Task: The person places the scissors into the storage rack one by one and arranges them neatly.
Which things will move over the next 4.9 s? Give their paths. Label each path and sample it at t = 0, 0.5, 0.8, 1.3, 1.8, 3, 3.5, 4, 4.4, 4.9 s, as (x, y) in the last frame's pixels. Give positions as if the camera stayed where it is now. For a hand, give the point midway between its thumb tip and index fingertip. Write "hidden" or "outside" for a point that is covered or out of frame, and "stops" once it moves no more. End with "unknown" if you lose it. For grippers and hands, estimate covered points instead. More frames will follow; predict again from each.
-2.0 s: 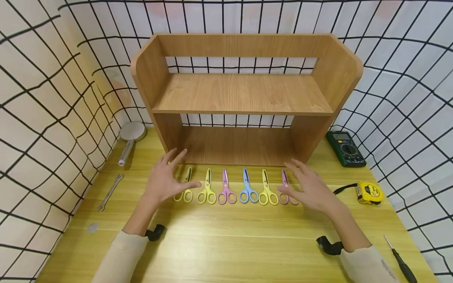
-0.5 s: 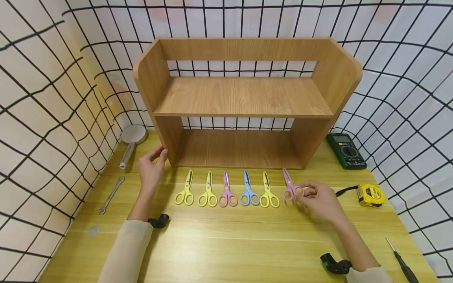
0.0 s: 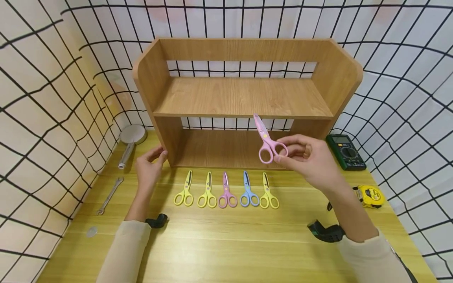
pink craft scissors: (268, 143) (205, 92) (188, 90) (182, 96) stops
yellow craft scissors: (268, 193) (268, 193) (268, 193) (268, 193) (268, 193) (268, 193) (270, 192) (272, 179) (248, 130) (217, 95)
right hand: (278, 151) (213, 98) (192, 95) (187, 105) (231, 113) (280, 196) (276, 201) (279, 184) (258, 140) (224, 100)

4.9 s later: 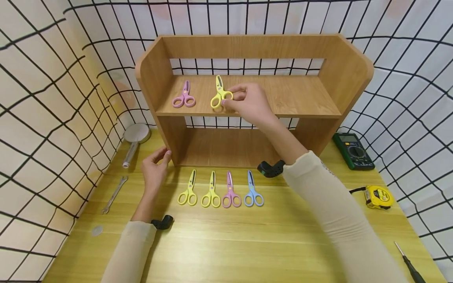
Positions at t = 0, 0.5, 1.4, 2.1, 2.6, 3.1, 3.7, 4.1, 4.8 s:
yellow craft scissors: (221, 94) (208, 94) stops
blue craft scissors: (253, 191) (253, 191) (253, 191) (253, 191) (253, 192) (257, 191) (257, 146) (244, 95) (233, 95)
right hand: (227, 98) (214, 101) (260, 138) (268, 191) (260, 200) (264, 196) (268, 155) (252, 102) (239, 103)

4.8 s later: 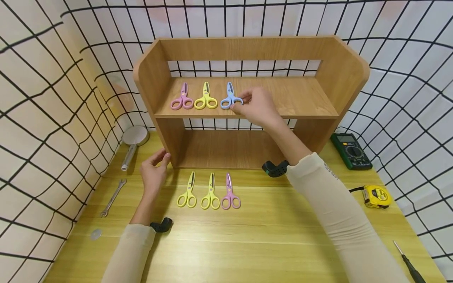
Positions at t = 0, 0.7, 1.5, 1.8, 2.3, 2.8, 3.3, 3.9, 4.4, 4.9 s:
pink craft scissors: (230, 193) (230, 193) (230, 193) (230, 194) (233, 193) (245, 179) (269, 119) (259, 96) stops
right hand: (237, 105) (256, 139) (244, 195) (236, 201) (240, 201) (254, 186) (278, 129) (266, 99) (264, 102) (253, 143)

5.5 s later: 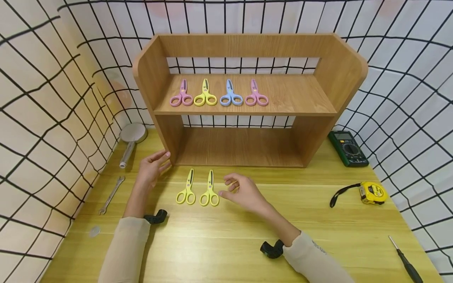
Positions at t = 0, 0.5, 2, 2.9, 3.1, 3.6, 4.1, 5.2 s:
yellow craft scissors: (210, 190) (210, 190) (268, 119) (281, 95) stops
right hand: (224, 186) (215, 198) (279, 128) (288, 101) (292, 100) (250, 157) (205, 189) (202, 193)

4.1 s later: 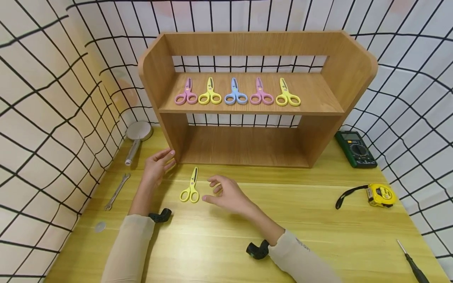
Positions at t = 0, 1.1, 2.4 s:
yellow craft scissors: (192, 187) (198, 186) (313, 87)
right hand: (209, 188) (205, 192) (324, 94)

